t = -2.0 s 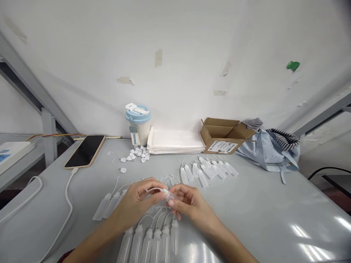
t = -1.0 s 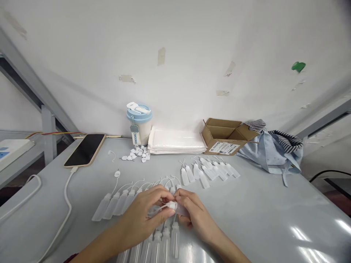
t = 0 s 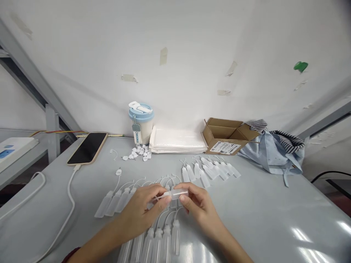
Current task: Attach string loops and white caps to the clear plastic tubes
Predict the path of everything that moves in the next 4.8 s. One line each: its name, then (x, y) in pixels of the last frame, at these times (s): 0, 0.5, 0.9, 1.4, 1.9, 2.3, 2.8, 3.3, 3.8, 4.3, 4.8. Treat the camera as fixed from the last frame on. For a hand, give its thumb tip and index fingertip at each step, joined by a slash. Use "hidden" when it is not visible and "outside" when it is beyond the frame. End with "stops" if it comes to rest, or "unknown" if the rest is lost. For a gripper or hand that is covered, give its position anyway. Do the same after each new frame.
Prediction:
clear plastic tube with string: (178, 194) (174, 197) (176, 196) (177, 192) (210, 168) hidden hidden hidden hidden hidden hidden
clear plastic tube with string: (176, 238) (176, 238) (176, 238) (176, 238) (176, 238) (176, 238) (178, 238) (181, 219) (166, 197) (169, 198) (171, 200)
small white cap: (118, 172) (118, 172) (118, 172) (118, 172) (124, 171) (123, 169) (136, 175) (150, 194) (148, 192) (161, 192) (165, 196)
left hand: (169, 197)/(165, 207) (167, 202)/(165, 208) (169, 197)/(167, 209) (166, 195)/(166, 197) (125, 168)/(123, 167) (124, 170)/(125, 171) (142, 173)/(139, 168) (158, 189)/(160, 183) (160, 188)/(162, 185) (164, 194)/(166, 195) (165, 199)/(166, 200)
right hand: (180, 194)/(174, 192) (179, 189)/(183, 203) (181, 193)/(176, 194) (185, 183)/(182, 191) (209, 169)/(212, 170) (209, 171)/(210, 176) (178, 229)/(185, 245) (180, 215)/(182, 220) (168, 190)/(161, 198) (170, 191)/(167, 198) (169, 190)/(171, 203)

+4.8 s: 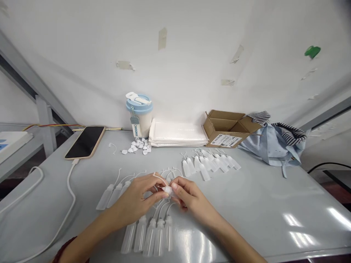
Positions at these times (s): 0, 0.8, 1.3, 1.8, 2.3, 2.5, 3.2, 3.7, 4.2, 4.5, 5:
clear plastic tube with string: (173, 193) (173, 188) (173, 187) (175, 188) (173, 189) (173, 188) (193, 163) (213, 163) hidden hidden hidden
small white cap: (167, 190) (165, 186) (162, 189) (165, 189) (167, 189) (167, 189) (189, 158) hidden hidden hidden hidden
small white cap: (124, 152) (124, 152) (124, 152) (124, 152) (124, 152) (124, 152) (128, 151) (130, 151) (122, 153) (131, 155) (141, 160)
left hand: (167, 191)/(168, 193) (167, 189)/(168, 191) (165, 186)/(160, 205) (166, 185)/(161, 206) (167, 187)/(158, 204) (167, 191)/(165, 198) (136, 158)/(139, 156) (127, 156)/(132, 153) (124, 154)/(125, 152) (134, 156)/(131, 151) (143, 162)/(141, 158)
right hand: (171, 182)/(173, 195) (175, 181)/(174, 186) (178, 186)/(170, 184) (179, 187)/(170, 184) (178, 180)/(174, 192) (177, 178)/(182, 195) (197, 161)/(193, 168) (210, 160)/(207, 159) (197, 169)/(198, 176) (184, 184)/(183, 182) (185, 186)/(178, 178)

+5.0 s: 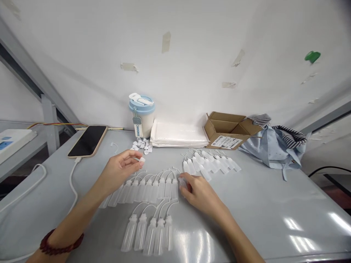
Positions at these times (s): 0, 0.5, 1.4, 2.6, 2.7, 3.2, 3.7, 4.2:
clear plastic tube with string: (183, 185) (185, 181) (176, 181) (174, 184) (175, 184) (173, 187) (171, 189) (176, 187)
small white cap: (142, 160) (146, 164) (149, 162) (164, 181) (165, 181) (166, 185) (165, 187) (168, 185)
left hand: (145, 162)/(142, 158) (149, 165)/(147, 162) (148, 159)/(152, 161) (166, 180)/(166, 186) (166, 182)/(167, 185) (167, 184)/(171, 188) (167, 184)/(160, 200) (168, 185)/(167, 196)
right hand: (185, 186)/(178, 178) (186, 183)/(178, 174) (181, 187)/(172, 173) (180, 188)/(172, 182) (180, 188)/(172, 182) (174, 185)/(168, 186) (176, 192)/(166, 185) (176, 190)/(173, 184)

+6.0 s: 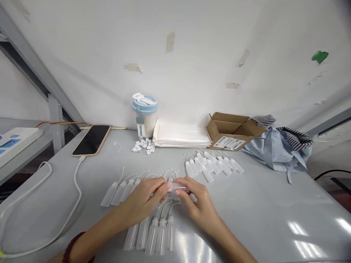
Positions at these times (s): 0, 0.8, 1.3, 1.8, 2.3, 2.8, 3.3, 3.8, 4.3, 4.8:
clear plastic tube with string: (177, 188) (189, 171) hidden hidden hidden hidden hidden hidden hidden hidden
clear plastic tube with string: (176, 197) (176, 197) (176, 197) (176, 197) (181, 187) (182, 185) (181, 187) (180, 185) stops
small white cap: (169, 187) (182, 168) hidden hidden hidden hidden hidden hidden hidden hidden
small white cap: hidden hidden (149, 151) (147, 159) (150, 162) (166, 179) (169, 183) stops
left hand: (169, 182)/(164, 199) (160, 174)/(162, 169) (143, 162)/(153, 153) (146, 161)/(151, 163) (151, 163)/(154, 162) (168, 179)/(172, 179) (170, 183)/(175, 186) (171, 183)/(170, 193) (171, 182)/(172, 190) (171, 187)/(171, 193)
right hand: (178, 189)/(171, 186) (191, 171)/(188, 171) (191, 174)/(187, 175) (179, 185)/(176, 180) (181, 184)/(180, 187) (180, 182)/(174, 178) (180, 186)/(172, 181) (179, 187)/(173, 183) (179, 186)/(173, 183) (178, 185)/(176, 185)

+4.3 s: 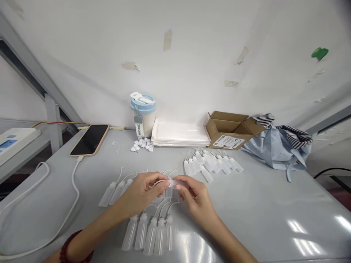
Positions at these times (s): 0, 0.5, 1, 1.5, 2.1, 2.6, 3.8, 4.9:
clear plastic tube with string: (169, 233) (169, 233) (169, 233) (169, 233) (169, 233) (169, 233) (169, 233) (178, 238)
small white cap: hidden hidden hidden hidden hidden hidden (137, 156) (143, 163)
left hand: (169, 182)/(170, 189) (169, 186)/(169, 192) (168, 185)/(161, 201) (168, 183)/(165, 200) (170, 188)/(158, 201) (166, 179)/(165, 178) (137, 156)/(139, 158) (143, 164)/(146, 162)
right hand: (178, 185)/(171, 183) (177, 184)/(175, 184) (180, 183)/(176, 191) (181, 188)/(172, 179) (177, 192)/(167, 186) (183, 179)/(176, 178) (171, 229)/(192, 235) (179, 228)/(192, 243)

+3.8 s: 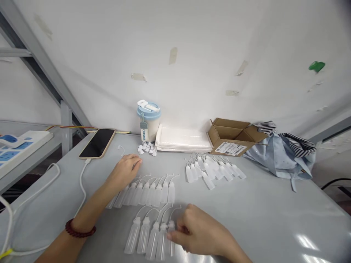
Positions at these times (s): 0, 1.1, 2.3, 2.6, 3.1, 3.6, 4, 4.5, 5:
clear plastic tube with string: (171, 239) (180, 243) (177, 204) (176, 210) (171, 213) (170, 211) (176, 202) (178, 201) (179, 203)
small white cap: (140, 160) (147, 167) (170, 191) (170, 198) (169, 210) (168, 208) (170, 200) stops
left hand: (141, 160)/(142, 162) (147, 167)/(149, 166) (169, 194)/(171, 194) (169, 200)/(172, 202) (164, 214)/(164, 214) (165, 210)/(159, 214) (169, 201)/(167, 209) (172, 198)/(156, 210) (171, 193)/(157, 207)
right hand: (173, 233)/(193, 240) (180, 233)/(194, 249) (177, 206)/(177, 213) (175, 214)/(177, 219) (171, 218)/(176, 224) (171, 211)/(171, 218) (176, 203)/(171, 203) (176, 205)/(173, 196) (177, 207)/(171, 199)

